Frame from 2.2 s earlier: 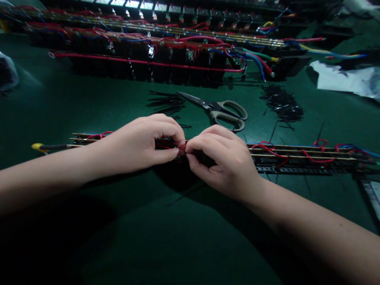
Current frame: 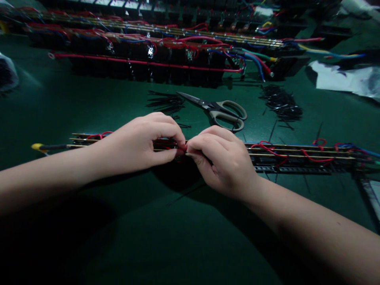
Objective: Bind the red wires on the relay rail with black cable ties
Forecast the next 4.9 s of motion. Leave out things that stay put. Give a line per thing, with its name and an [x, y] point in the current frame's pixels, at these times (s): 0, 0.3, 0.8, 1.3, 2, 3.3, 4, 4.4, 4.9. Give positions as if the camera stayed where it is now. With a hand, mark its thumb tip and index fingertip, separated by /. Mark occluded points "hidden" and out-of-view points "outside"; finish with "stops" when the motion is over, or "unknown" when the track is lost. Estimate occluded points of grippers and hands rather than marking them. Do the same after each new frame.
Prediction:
long black relay rail with brass bars and red wires: [221, 156] [221, 156] [221, 156] [220, 155] [220, 155] [222, 154] [250, 157] [261, 159] [273, 158]
black cable tie: [185, 150] [186, 150] [180, 153] [179, 160] [179, 161] [178, 165] hidden hidden hidden
left hand: [175, 148]/[182, 151] [176, 147]/[182, 151] [174, 148]/[173, 155] [180, 155]/[164, 164] [179, 159]/[161, 170] [154, 154]/[157, 148] [159, 156]/[162, 143] [158, 153]/[161, 146] [177, 151]/[171, 144]
right hand: [189, 149]/[187, 154] [196, 145]/[192, 151] [185, 153]/[183, 144] [179, 153]/[183, 149] [180, 153]/[182, 150] [181, 152]/[178, 143] [179, 156]/[182, 142] [177, 158]/[175, 143] [177, 154]/[181, 140]

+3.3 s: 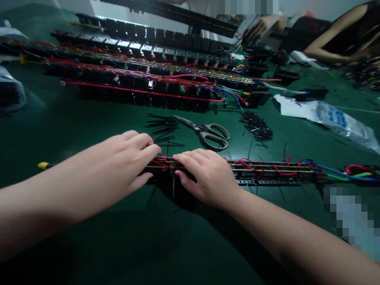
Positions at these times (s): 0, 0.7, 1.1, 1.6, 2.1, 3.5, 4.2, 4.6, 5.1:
long black relay rail with brass bars and red wires: [211, 169] [233, 173] [241, 174] [250, 173] [249, 173] [246, 170] [247, 170] stops
black cable tie: hidden hidden hidden hidden hidden [160, 143] [158, 140] [172, 142] [181, 158]
left hand: [153, 170]/[155, 164] [156, 172]/[158, 160] [155, 169]/[157, 163] [173, 167]/[167, 160] [155, 137]/[154, 134] [152, 144]/[148, 144] [152, 140]/[148, 143] [160, 142]/[160, 142] [165, 157]/[167, 163]
right hand: [177, 169]/[174, 160] [174, 171]/[177, 159] [173, 174]/[171, 161] [172, 170]/[176, 157] [175, 170]/[179, 159] [176, 170]/[179, 159] [175, 169]/[179, 159] [186, 157]/[183, 151] [190, 152]/[187, 156]

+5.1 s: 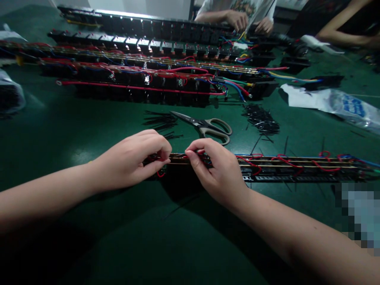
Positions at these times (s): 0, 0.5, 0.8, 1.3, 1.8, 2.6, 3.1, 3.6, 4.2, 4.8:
black cable tie: [178, 155] [179, 155] [178, 157] [175, 162] [172, 167] [170, 167] [169, 167] [169, 167] [170, 162] [170, 163]
left hand: [161, 155]/[163, 161] [163, 157]/[167, 153] [157, 155]/[163, 151] [158, 159]/[163, 155] [160, 168]/[168, 165] [163, 155]/[165, 163] [161, 156]/[163, 159] [163, 157]/[164, 155] [170, 156]/[165, 156] [169, 158]/[166, 158]
right hand: [187, 149]/[185, 153] [189, 155]/[187, 158] [188, 158]/[186, 162] [182, 163]/[181, 168] [174, 176]/[174, 178] [175, 174]/[174, 177] [175, 172]/[173, 175] [175, 171]/[174, 172] stops

